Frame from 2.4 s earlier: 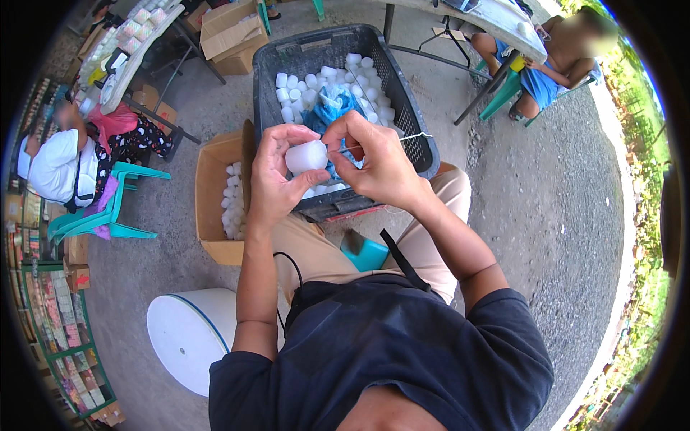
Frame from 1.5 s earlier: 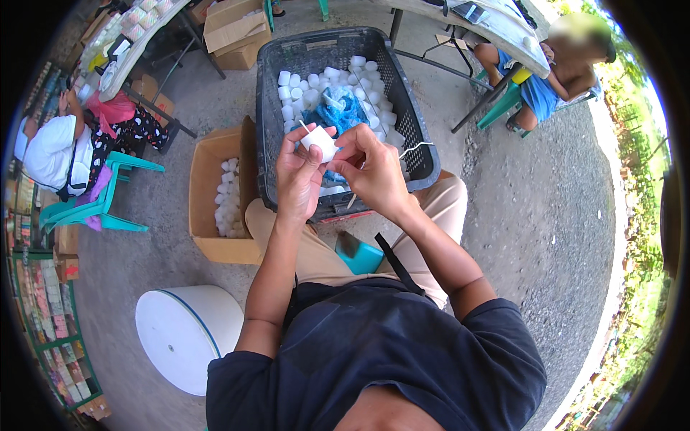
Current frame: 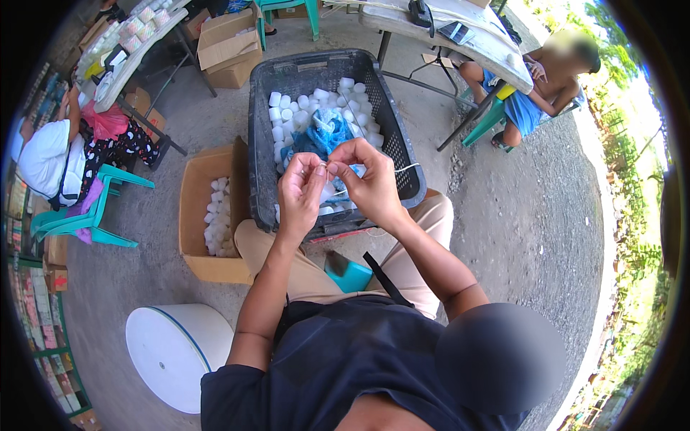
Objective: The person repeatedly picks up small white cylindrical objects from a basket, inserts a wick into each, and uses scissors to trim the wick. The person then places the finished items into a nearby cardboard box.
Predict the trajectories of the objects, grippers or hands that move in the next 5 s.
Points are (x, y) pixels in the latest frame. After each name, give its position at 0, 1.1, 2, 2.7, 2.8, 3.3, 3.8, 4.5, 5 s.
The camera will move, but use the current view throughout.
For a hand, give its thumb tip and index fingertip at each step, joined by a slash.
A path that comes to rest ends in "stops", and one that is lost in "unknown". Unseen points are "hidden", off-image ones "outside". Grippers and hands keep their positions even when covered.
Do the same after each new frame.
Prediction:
small white cylindrical candle: (327, 189) (322, 194) (291, 179) (238, 170) (243, 174) (298, 170) (310, 178) (307, 181) (258, 142)
long white wick string: (347, 192) (335, 201) (369, 182) (339, 202) (334, 203) (340, 202) (337, 206) (402, 169) (325, 176)
blue-handled scissors: hidden hidden hidden hidden hidden (381, 103) (380, 143) (381, 169) (345, 179)
left hand: (322, 166)/(322, 167) (316, 167)/(313, 166) (263, 159)/(282, 147) (220, 176)/(242, 152) (223, 182)/(245, 158) (300, 173)/(305, 162) (312, 182)/(312, 166) (311, 188)/(309, 163) (251, 147)/(275, 129)
right hand: (333, 168)/(336, 163) (324, 169)/(329, 170) (315, 179)/(318, 178) (305, 173)/(302, 166) (305, 174)/(300, 162) (334, 148)/(339, 94) (351, 169)/(355, 124) (356, 185)/(357, 140) (345, 190)/(326, 183)

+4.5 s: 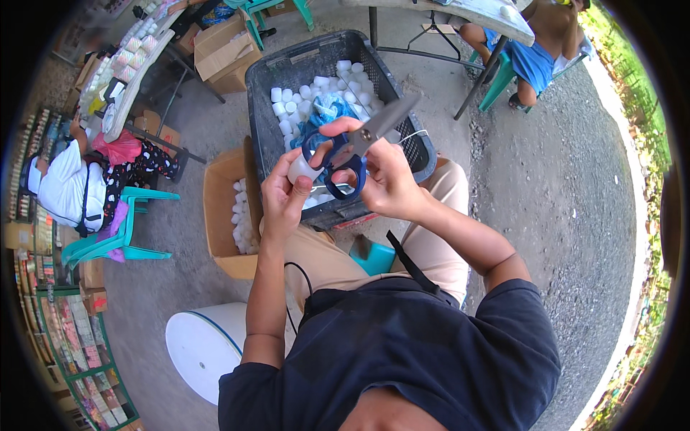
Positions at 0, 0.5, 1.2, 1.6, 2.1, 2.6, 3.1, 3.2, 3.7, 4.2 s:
small white cylindrical candle: (303, 169) (251, 140) (235, 155) hidden hidden hidden hidden hidden hidden hidden
long white wick string: (399, 141) (323, 161) (335, 162) (333, 177) (349, 158) (366, 166) (315, 161) (330, 165) (358, 178) (348, 192)
blue-handled scissors: (357, 143) (333, 161) (326, 121) (347, 116) (352, 122) stops
blue patterned towel: (329, 116) (329, 116) (329, 116) (329, 116) (329, 116) (329, 116) (329, 116) (329, 116) (318, 115) (340, 75)
left hand: (305, 175)/(305, 151) (245, 146)/(265, 125) (224, 164)/(246, 163) (219, 198)/(224, 190) (233, 153)/(244, 136) (282, 88)/(307, 91) (166, 150)/(182, 155) (177, 142)/(193, 153) (288, 114)/(286, 112) (302, 109)/(293, 104)
right hand: (344, 165)/(332, 119) (337, 172)/(322, 168) (314, 130)/(332, 122) (347, 133)/(347, 121) (276, 158)/(279, 157) (317, 99)/(321, 112) (377, 164)/(388, 173) (374, 158)/(376, 161) (338, 88)/(334, 89) (370, 69)/(364, 66)

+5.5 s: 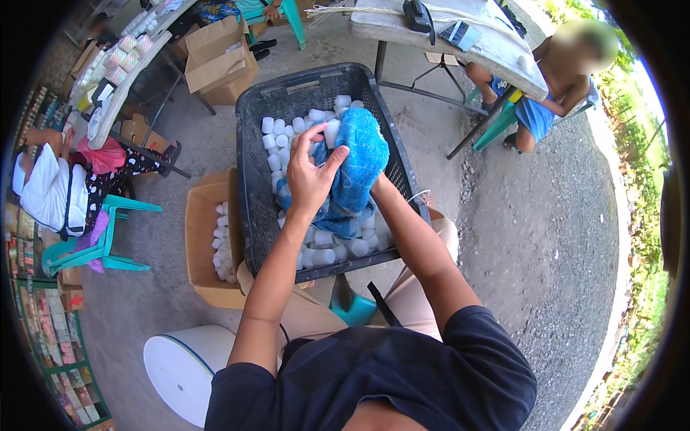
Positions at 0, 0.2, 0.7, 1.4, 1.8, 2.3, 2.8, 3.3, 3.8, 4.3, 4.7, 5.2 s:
small white cylindrical candle: (333, 133) (319, 132) (321, 149) (273, 147) (235, 160) (261, 198) (263, 212) (280, 214) (297, 231) (313, 254) stops
long white wick string: (418, 195) (418, 195) (421, 197) (309, 223) (321, 226) (315, 257) (320, 271) (324, 263) (322, 269) (321, 275) (336, 267) (331, 268)
blue patterned towel: (354, 167) (350, 161) (349, 169) (313, 212) stops
left hand: (347, 148)/(324, 126) (321, 139)/(317, 122) (302, 139)/(317, 144) (262, 143)/(280, 139) (230, 148)/(243, 152) (231, 182)/(256, 185) (235, 199)/(255, 200) (274, 213)/(267, 197) (293, 230)/(290, 213) (301, 235)/(314, 232) (305, 230)/(315, 229) (312, 235)/(308, 232)
right hand: (334, 140)/(329, 123) (327, 143)/(326, 126) (317, 154)/(315, 137) (290, 166)/(299, 135) (320, 162)/(311, 160) (307, 195)/(306, 190) (304, 217)/(301, 211) (305, 230)/(305, 219) (319, 198)/(323, 196) (335, 199)/(340, 196) (329, 243)/(321, 243) (324, 234)/(328, 230)

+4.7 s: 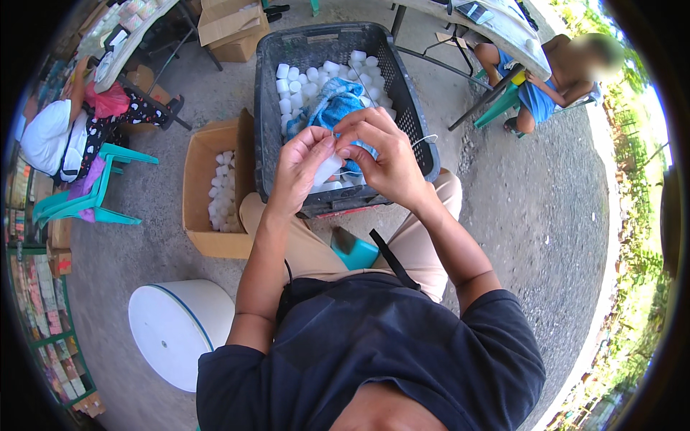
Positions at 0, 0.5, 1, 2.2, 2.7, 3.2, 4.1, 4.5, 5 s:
small white cylindrical candle: (327, 168) (332, 166) (310, 154) (289, 143) (254, 142) (295, 151) (326, 154) (328, 153) (332, 152)
long white wick string: (356, 176) (349, 177) (389, 142) (393, 160) (319, 178) (355, 175) (339, 176) (340, 171) (342, 170)
blue-handled scissors: (376, 118) (376, 118) (376, 118) (376, 118) (376, 118) (367, 127) (410, 94) (397, 103) (394, 113)
left hand: (329, 137)/(336, 141) (335, 142)/(331, 140) (336, 136)/(330, 132) (258, 127)/(281, 117) (242, 144)/(263, 130) (295, 154)/(301, 141) (329, 161)/(327, 137) (330, 163)/(333, 141) (339, 163)/(339, 137)
right hand: (352, 151)/(347, 144) (348, 142)/(353, 137) (341, 138)/(342, 140) (318, 158)/(323, 149) (335, 158)/(329, 153) (360, 132)/(374, 128) (372, 109)/(394, 111) (381, 116)/(400, 110) (365, 130)/(389, 126)

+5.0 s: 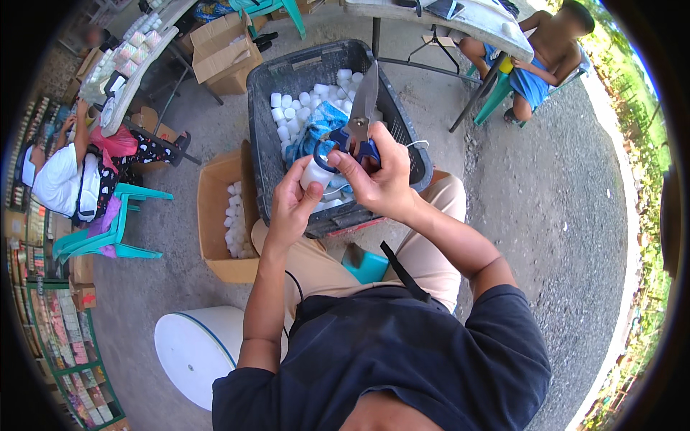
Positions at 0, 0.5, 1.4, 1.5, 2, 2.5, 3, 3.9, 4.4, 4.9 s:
small white cylindrical candle: (317, 175) (318, 176) (282, 158) (267, 151) (244, 151) (214, 193) hidden hidden hidden hidden
small white cylindrical candle: hidden hidden hidden hidden hidden hidden hidden (335, 95) (291, 85) (311, 94)
long white wick string: (341, 189) (344, 188) (344, 185) (334, 190) (333, 179) (408, 133) stops
blue-handled scissors: (359, 130) (371, 135) (362, 125) (343, 158) (291, 192) (342, 117) (354, 119) (375, 123) stops
blue patterned towel: (321, 131) (321, 131) (321, 131) (321, 131) (321, 131) (321, 131) (325, 146) (333, 150) (338, 87) (338, 98)
left hand: (322, 184)/(324, 160) (326, 188)/(321, 160) (282, 160)/(291, 150) (257, 152)/(269, 139) (245, 155)/(238, 144) (208, 189)/(214, 185) (218, 172)/(212, 170) (341, 104)/(338, 89) (305, 92)/(289, 71) (319, 103)/(304, 83)
right hand: (337, 151)/(359, 143) (341, 148)/(363, 138) (354, 153)/(358, 130) (350, 177)/(345, 151) (306, 184)/(286, 196) (338, 127)/(355, 118) (322, 120)/(341, 112) (292, 176)/(285, 171) (324, 90)/(315, 71) (326, 87)/(323, 92)

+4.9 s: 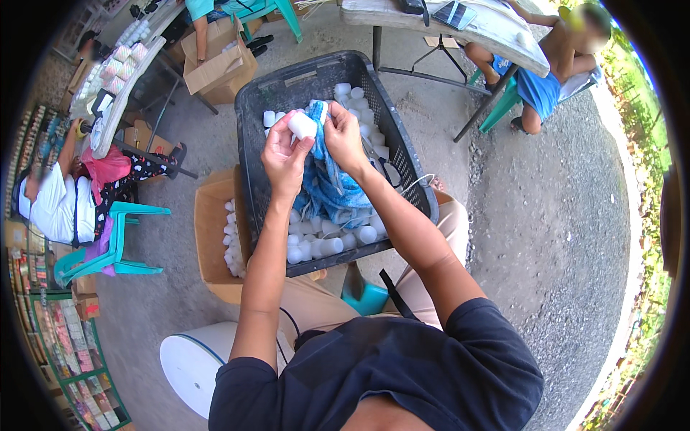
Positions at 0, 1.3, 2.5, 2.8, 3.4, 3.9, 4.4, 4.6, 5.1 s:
blue patterned towel: (328, 172) (323, 153) (319, 172) (322, 177) (323, 168) (321, 167) (317, 170) stops
left hand: (311, 137)/(293, 113) (264, 124)/(287, 119) (291, 131)/(294, 132) (304, 134)/(302, 131) (286, 131)/(293, 122) (292, 133)/(295, 120) stops
right hand: (319, 114)/(315, 120) (342, 110)/(335, 88) (318, 132)/(319, 123) (315, 124)/(321, 120) (310, 130)/(310, 115) (309, 135)/(313, 117) stops

